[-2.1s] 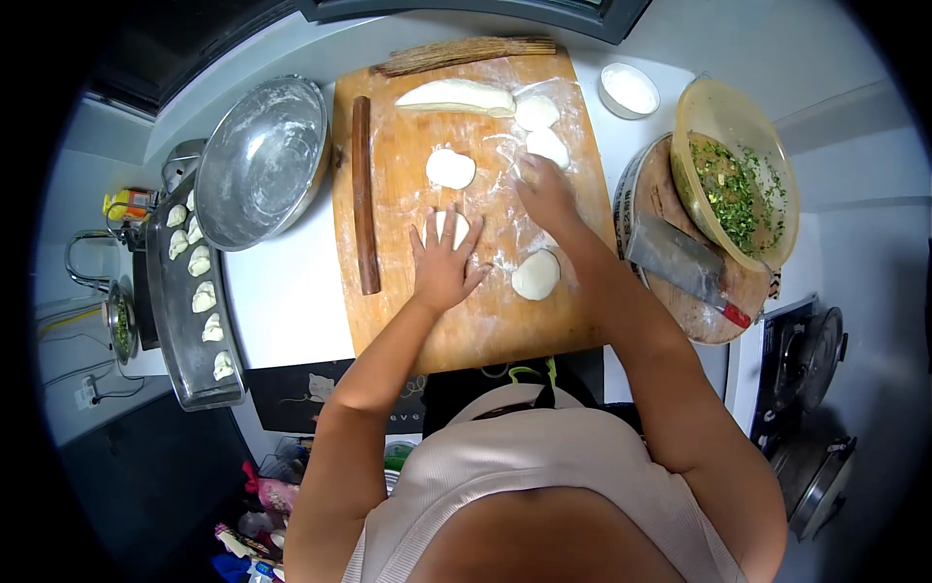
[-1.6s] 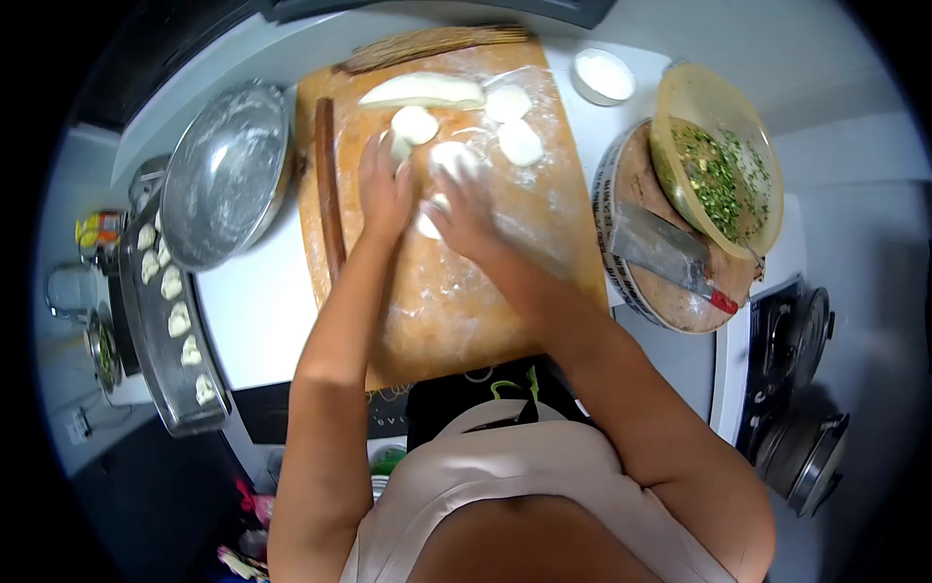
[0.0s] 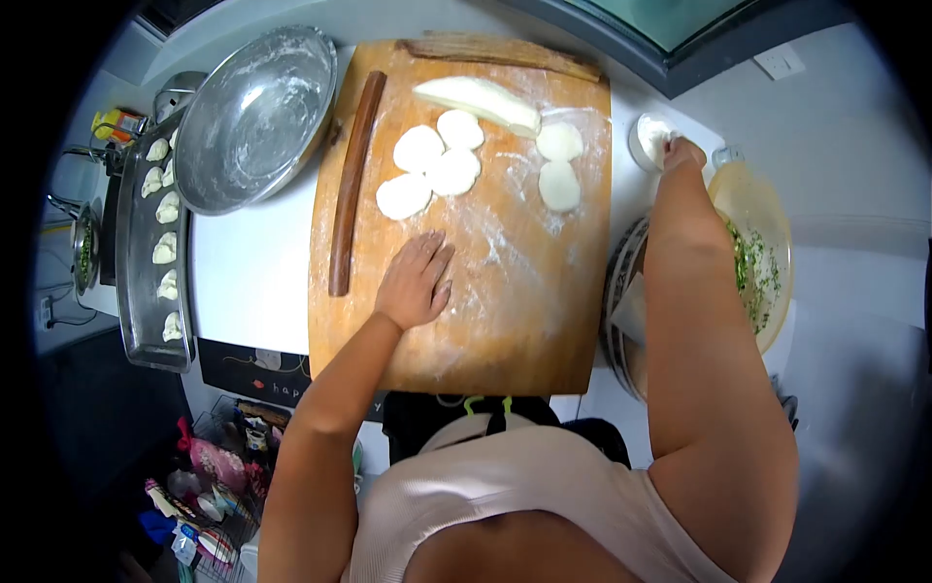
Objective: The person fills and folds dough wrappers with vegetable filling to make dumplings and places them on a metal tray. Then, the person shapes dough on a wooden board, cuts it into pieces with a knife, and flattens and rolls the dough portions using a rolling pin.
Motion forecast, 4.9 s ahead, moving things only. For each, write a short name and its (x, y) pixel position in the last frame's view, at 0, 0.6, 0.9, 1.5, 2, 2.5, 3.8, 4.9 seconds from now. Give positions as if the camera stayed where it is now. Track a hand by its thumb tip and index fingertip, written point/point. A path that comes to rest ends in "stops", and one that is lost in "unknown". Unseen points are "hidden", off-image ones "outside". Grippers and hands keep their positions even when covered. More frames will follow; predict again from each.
wooden rolling pin: (351, 182) (351, 182) (351, 182) (354, 177) (334, 237) (397, 251) (436, 305) (420, 330)
round white dough piece: (403, 195) (403, 195) (403, 195) (398, 197) (453, 263) hidden (462, 275) (457, 289)
left hand: (445, 282)/(449, 246) (404, 298)/(404, 267) (390, 314)/(392, 286) (353, 230)/(336, 205) (328, 318)/(311, 297) (355, 332)/(343, 308) (412, 315)/(417, 290) (419, 320)/(401, 273)
right hand: (673, 133)/(675, 135) (507, 203)/(505, 189) (474, 226)/(475, 217) (403, 207)/(394, 194) (447, 269)/(441, 248) (419, 304)/(425, 250) (469, 290)/(479, 261) (459, 272)/(463, 254)

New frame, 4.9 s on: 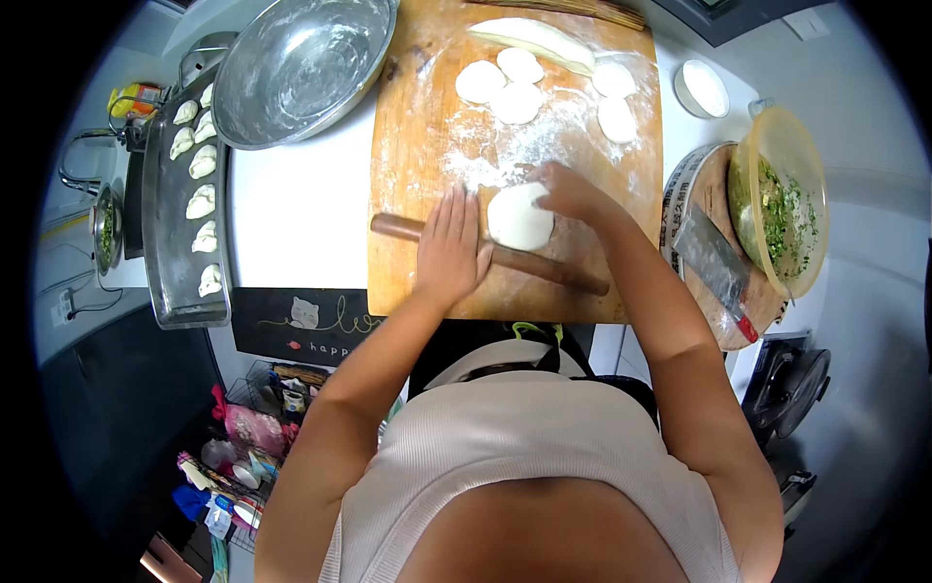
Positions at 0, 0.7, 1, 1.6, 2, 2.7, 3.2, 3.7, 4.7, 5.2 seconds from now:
wooden rolling pin: (489, 252) (504, 204) (499, 265) (502, 271) (513, 186) (499, 260) (496, 263) (492, 264) (466, 257) (460, 170)
round white dough piece: (520, 217) (531, 202) (540, 213) (545, 196) (549, 200) (555, 206) (558, 208) (618, 190) stops
round white dough piece: (617, 120) (617, 120) (617, 120) (617, 120) (617, 120) (617, 120) (617, 120) (614, 118) (452, 205) (452, 205)
left hand: (490, 241)/(472, 194) (519, 170)/(498, 127) (503, 265)/(481, 215) (501, 283)/(483, 233) (543, 148)/(519, 104) (494, 272)/(492, 231) (483, 271)/(488, 239) (481, 271)/(485, 241) (457, 267)/(462, 241) (459, 148)/(448, 97)
right hand: (528, 195)/(530, 179) (527, 195)/(534, 175) (552, 206)/(554, 193) (559, 184)/(560, 177) (546, 192)/(557, 182) (529, 212)/(544, 161) (574, 209)/(589, 194) (608, 116)/(635, 108) (514, 225)/(512, 194) (513, 154)/(536, 109)

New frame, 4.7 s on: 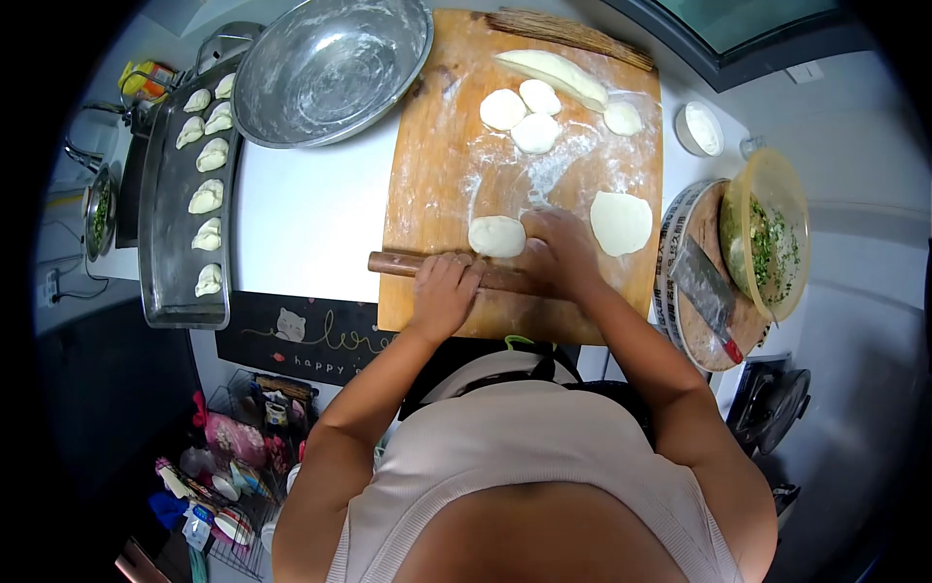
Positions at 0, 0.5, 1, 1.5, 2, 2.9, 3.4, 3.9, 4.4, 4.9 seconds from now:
wooden rolling pin: (488, 277) (483, 193) (476, 250) (464, 278) (472, 233) (478, 241) (482, 243) (483, 261) (485, 272) (488, 274)
round white dough piece: (497, 236) (497, 236) (497, 236) (501, 212) (496, 221) (514, 219) (520, 230) (522, 231) (534, 242) (552, 238)
left hand: (473, 286)/(482, 261) (483, 171)/(479, 121) (462, 266)/(443, 219) (446, 280)/(444, 249) (476, 201)/(454, 156) (488, 206)/(465, 164) (494, 200)/(465, 161) (496, 230)/(470, 187) (497, 271)/(478, 226) (493, 287)/(488, 242)
right hand: (529, 249)/(529, 220) (531, 182)/(557, 141) (524, 270)/(541, 225) (497, 198)/(505, 186) (480, 202)/(486, 186) (511, 220)/(514, 200) (519, 227)/(527, 209) (530, 228)/(531, 214) (553, 226)/(555, 212) (566, 226)/(571, 206)

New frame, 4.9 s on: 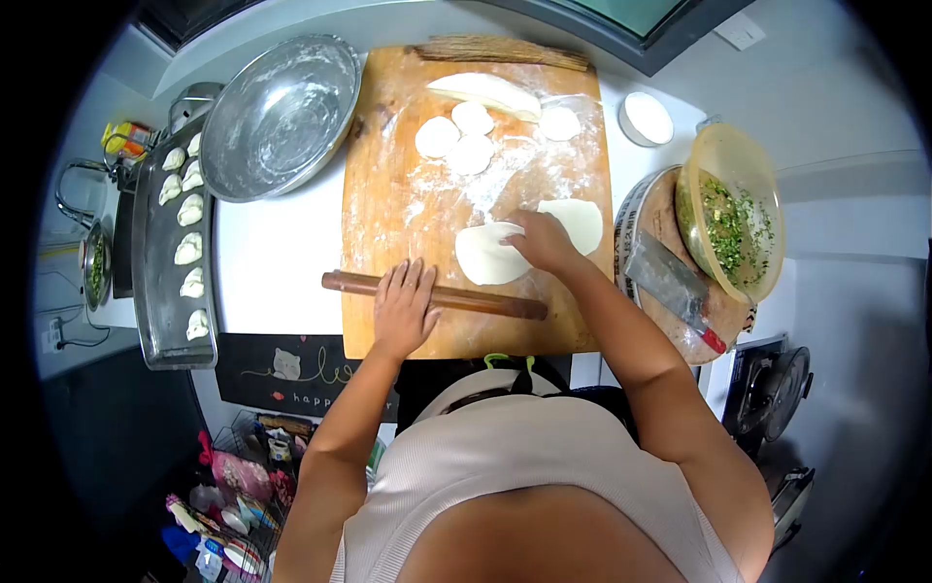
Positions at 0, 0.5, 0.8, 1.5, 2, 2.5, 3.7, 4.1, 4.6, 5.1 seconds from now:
wooden rolling pin: (434, 296) (430, 285) (426, 285) (419, 287) (419, 259) (418, 275) (428, 258) (430, 286) (435, 288) (436, 293)
round white dough piece: (494, 254) (570, 211) stops
round white dough piece: (559, 124) (558, 123) (554, 137) (441, 260) (447, 260) (447, 260) (460, 244) (460, 263) (472, 262) (472, 258)
left hand: (442, 308)/(430, 265) (430, 297)/(420, 265) (427, 297)/(417, 266) (420, 301)/(415, 273) (430, 263)/(419, 219) (422, 289)/(398, 244) (436, 221)/(416, 182) (430, 253)/(409, 217) (440, 263)/(419, 224) (444, 281)/(418, 240)
right hand: (505, 240)/(509, 220) (568, 131)/(585, 122) (545, 135)/(569, 124) (447, 275)/(444, 242) (479, 254)/(494, 218) (481, 276)/(492, 231) (442, 231)/(447, 213) (465, 247)/(465, 229) (477, 250)/(481, 234) (480, 241)/(491, 228)

